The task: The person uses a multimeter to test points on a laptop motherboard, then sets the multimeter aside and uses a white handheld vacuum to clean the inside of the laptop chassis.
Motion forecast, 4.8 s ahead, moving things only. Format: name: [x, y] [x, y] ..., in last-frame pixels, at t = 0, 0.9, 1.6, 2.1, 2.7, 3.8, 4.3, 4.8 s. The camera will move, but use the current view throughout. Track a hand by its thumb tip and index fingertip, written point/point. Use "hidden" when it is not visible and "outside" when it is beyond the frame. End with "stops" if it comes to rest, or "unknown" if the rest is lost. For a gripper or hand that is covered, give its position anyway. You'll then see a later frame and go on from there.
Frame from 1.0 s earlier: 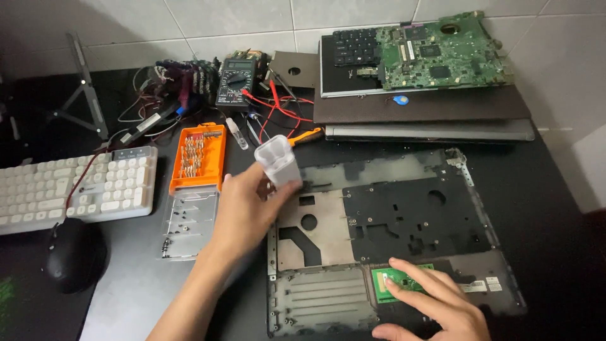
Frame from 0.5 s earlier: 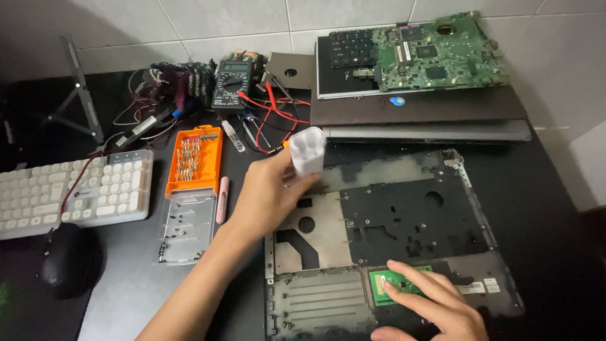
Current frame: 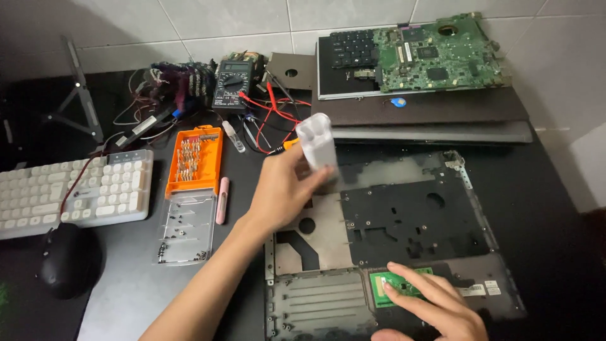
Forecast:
white plastic handheld cleaning tool: [318, 147] [347, 141] [392, 154] [433, 141] [460, 139] [440, 137] [390, 132] [358, 140]
left hand: [332, 171]/[330, 149] [358, 165]/[355, 144] [377, 166]/[382, 149] [429, 162]/[420, 151] [450, 159]/[451, 140] [442, 166]/[430, 153] [397, 159]/[396, 133] [357, 166]/[360, 134]
right hand: [372, 331]/[380, 284] [374, 333]/[381, 289] [376, 330]/[380, 287] [383, 331]/[378, 292] [388, 333]/[373, 289] [394, 340]/[379, 290] [385, 330]/[380, 290] [378, 331]/[383, 289]

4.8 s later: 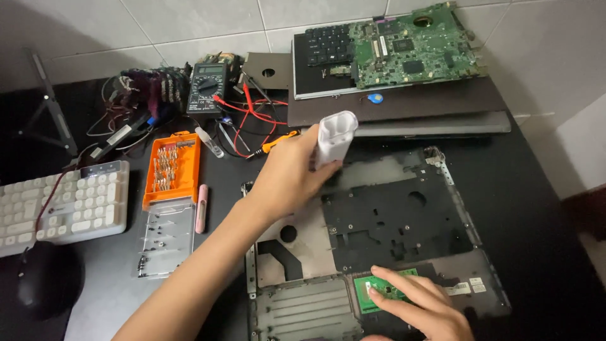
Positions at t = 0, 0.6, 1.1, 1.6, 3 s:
white plastic handheld cleaning tool: [334, 140] [286, 156] [254, 158] [289, 168] [297, 170]
left hand: [335, 166]/[336, 134] [295, 180]/[292, 158] [273, 185]/[265, 170] [299, 189]/[296, 176] [299, 192]/[299, 170]

